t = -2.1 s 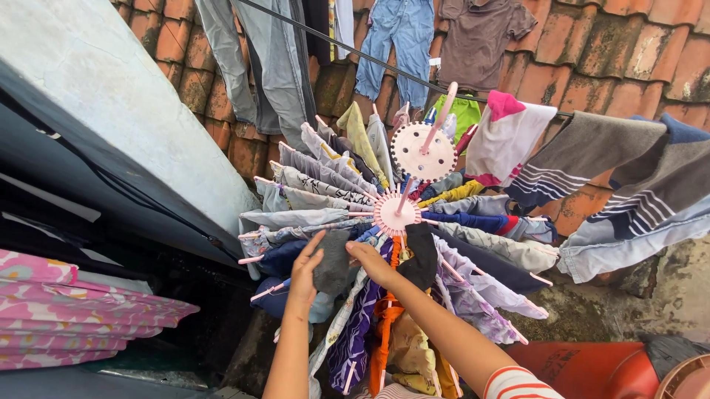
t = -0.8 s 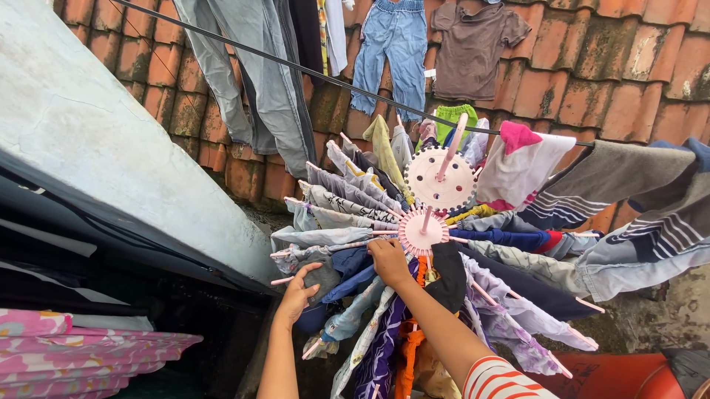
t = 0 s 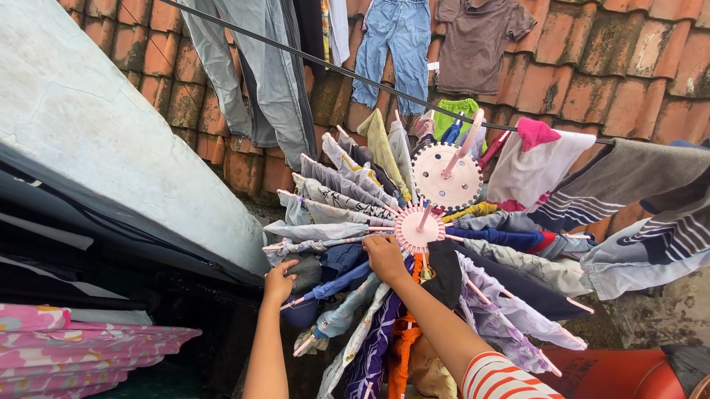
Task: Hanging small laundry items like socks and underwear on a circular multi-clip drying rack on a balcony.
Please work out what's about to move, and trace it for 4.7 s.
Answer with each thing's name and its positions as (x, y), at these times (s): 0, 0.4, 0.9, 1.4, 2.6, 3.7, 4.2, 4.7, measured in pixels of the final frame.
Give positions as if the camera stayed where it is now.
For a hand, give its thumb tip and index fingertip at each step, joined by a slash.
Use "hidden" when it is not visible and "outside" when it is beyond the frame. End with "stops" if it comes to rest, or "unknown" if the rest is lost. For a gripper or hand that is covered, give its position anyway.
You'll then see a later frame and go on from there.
pink circular drying rack: (419, 228) (418, 228) (411, 229) (406, 228) (428, 240) (430, 247) (428, 246) (418, 242)
small grey sock: (304, 273) (279, 280) (271, 311) stops
small black sock: (444, 274) (444, 274) (444, 274) (431, 278) (445, 332) (546, 338) (538, 340) (523, 322)
left hand: (295, 276)/(298, 260) (265, 283)/(269, 274) (316, 271)/(320, 259) (312, 284)/(311, 258) (428, 315)/(425, 298) outside/(447, 394) outside/(419, 391) (395, 379)/(387, 364)
right hand: (362, 245)/(364, 245) (362, 245)/(364, 246) (356, 262)/(351, 248) (429, 252)/(431, 232) (443, 304)/(435, 297) (532, 314)/(527, 305) (526, 325)/(523, 300) (514, 331)/(522, 297)

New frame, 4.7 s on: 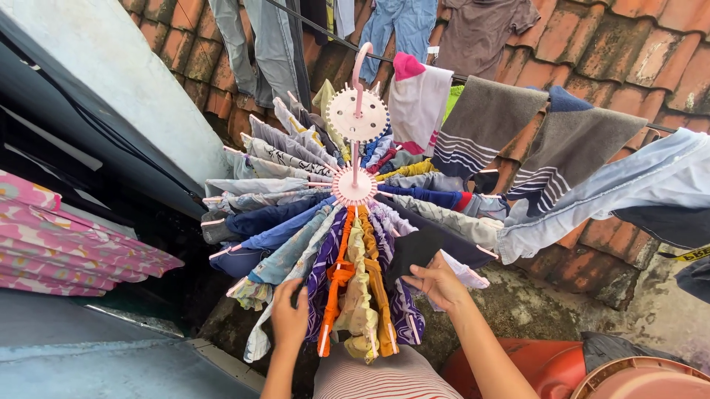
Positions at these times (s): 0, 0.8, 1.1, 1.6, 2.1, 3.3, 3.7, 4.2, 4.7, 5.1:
small black sock: (413, 253) (394, 287) (397, 302) (475, 317) (511, 345) (450, 295) (457, 304) (458, 312) (445, 308) (447, 316)
left hand: (303, 289)/(302, 280) (386, 277)/(387, 273) (392, 281)/(393, 279) (419, 287)/(423, 279) (457, 289)/(468, 275) (406, 250)/(407, 245) (428, 279)/(442, 267) (437, 285)/(438, 283) (444, 285)/(441, 285) (443, 298)/(442, 297)
right hand: (413, 267)/(438, 250) (406, 284)/(398, 277) (408, 287)/(402, 287) (494, 308)/(488, 305) (520, 341)/(525, 335) (464, 288)/(459, 286) (469, 297)/(472, 294) (466, 312)/(471, 307) (451, 310)/(459, 295) (458, 314)/(460, 305)

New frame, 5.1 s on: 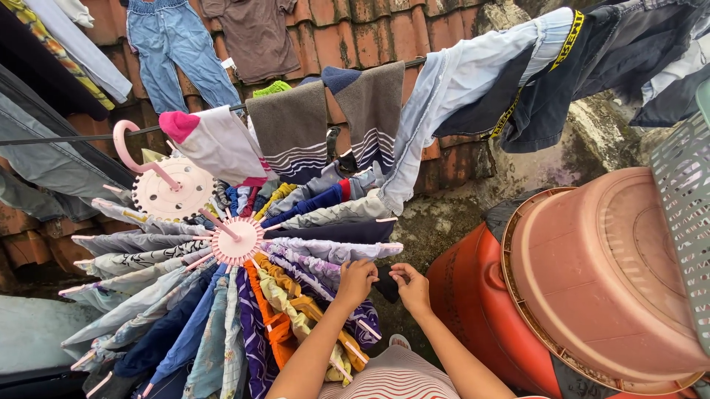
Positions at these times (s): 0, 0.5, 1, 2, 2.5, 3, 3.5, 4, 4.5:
small black sock: (387, 284) (370, 281) (357, 284) (378, 283) (385, 278) (384, 275) (373, 271) (381, 265) hidden
left hand: (376, 272)/(374, 273) (356, 269)/(360, 271) (352, 290)/(355, 274) (359, 274)/(360, 267) (358, 270)/(360, 270) (328, 264)/(334, 261) (303, 257)/(307, 246) (302, 261)/(309, 242) (170, 338)/(150, 331)
right hand: (394, 276)/(390, 267) (376, 275)/(373, 260) (360, 280)/(360, 266) (385, 280)/(386, 268) (392, 279)/(389, 274) (378, 278)/(378, 262) (367, 268)/(365, 261) (370, 263)/(369, 257) (341, 282)/(340, 263)

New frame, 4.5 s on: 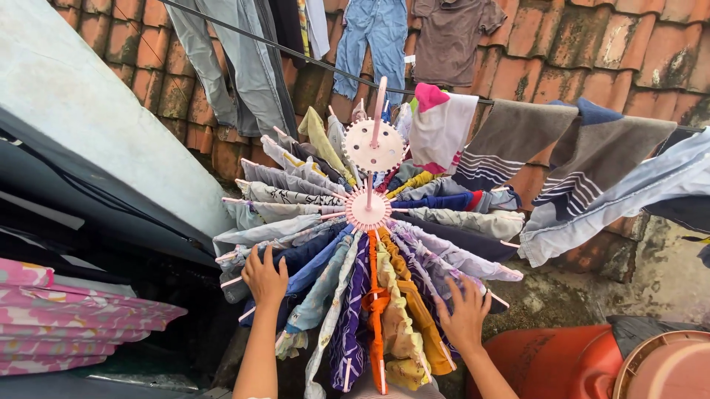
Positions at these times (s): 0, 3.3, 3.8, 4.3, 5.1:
blue Spider-Man sock: hidden outside outside outside (423, 268)
blue Spider-Man sock: hidden outside outside outside (482, 309)
right hand: (439, 298)/(446, 281) outside unknown

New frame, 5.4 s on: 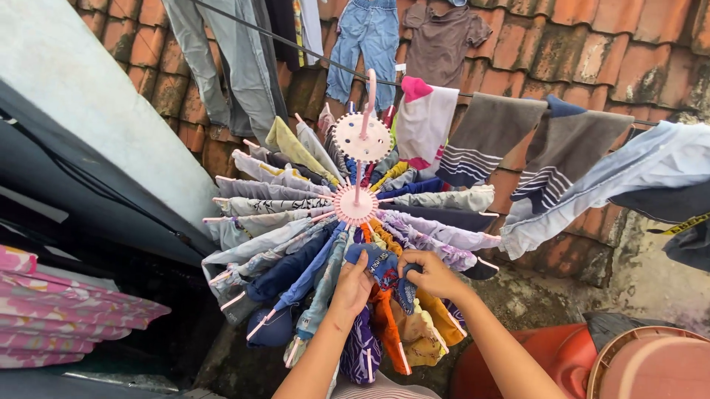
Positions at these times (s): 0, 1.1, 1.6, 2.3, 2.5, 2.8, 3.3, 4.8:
blue Spider-Man sock: (372, 262) (224, 319) (260, 291) (339, 351) (340, 349) (344, 304) (307, 277) (314, 280)
blue Spider-Man sock: (407, 288) (400, 305) (437, 331) (464, 318) (479, 331) hidden hidden (453, 335)
left hand: (364, 246)/(369, 250) (237, 301)/(222, 305) (272, 293)/(237, 274) (369, 348)/(358, 346) (371, 348)/(358, 341) (361, 318)/(359, 298) (334, 291)/(315, 265) (321, 295)/(322, 272)
right hand: (409, 272)/(401, 278) (387, 293)/(385, 278) (416, 315)/(412, 307) (448, 297)/(441, 290) (455, 309)/(451, 303) (439, 345)/(436, 338) (392, 362)/(391, 345) (450, 313)/(449, 299)

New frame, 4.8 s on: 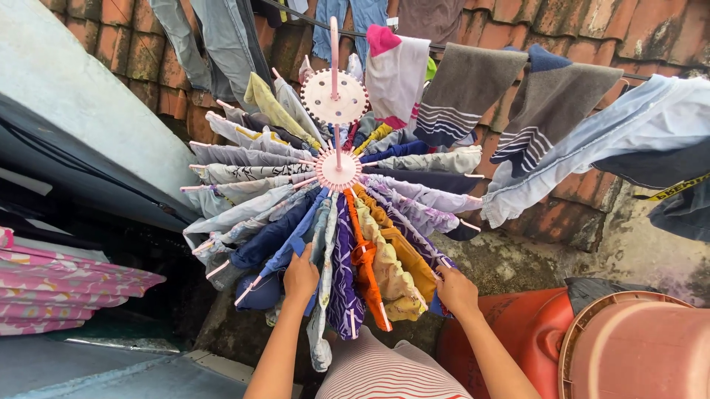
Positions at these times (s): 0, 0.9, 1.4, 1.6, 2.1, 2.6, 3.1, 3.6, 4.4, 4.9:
blue Spider-Man sock: (301, 250) (307, 262) (292, 269) (290, 266) (301, 274) (293, 267) (289, 264) (290, 264) (288, 260) (287, 256)
blue Spider-Man sock: (439, 303) (502, 314) (470, 299) (468, 296) (479, 279) (481, 245) (418, 221) (408, 210) (416, 222) hidden
left hand: (308, 266)/(309, 243) (325, 267)/(316, 254) (314, 275)/(300, 260) (312, 272)/(300, 255) (314, 276)/(310, 263) (305, 265)/(304, 258) (302, 265)/(301, 257) (302, 266)/(301, 256) stops
right hand: (437, 281)/(437, 267) (482, 278)/(480, 269) (455, 273)/(459, 260) (462, 262)/(465, 252) (479, 241)/(476, 242) (433, 220)/(435, 207) (375, 193)/(379, 186) (364, 183)/(364, 187) (382, 197)/(383, 196) (429, 214)/(424, 216)

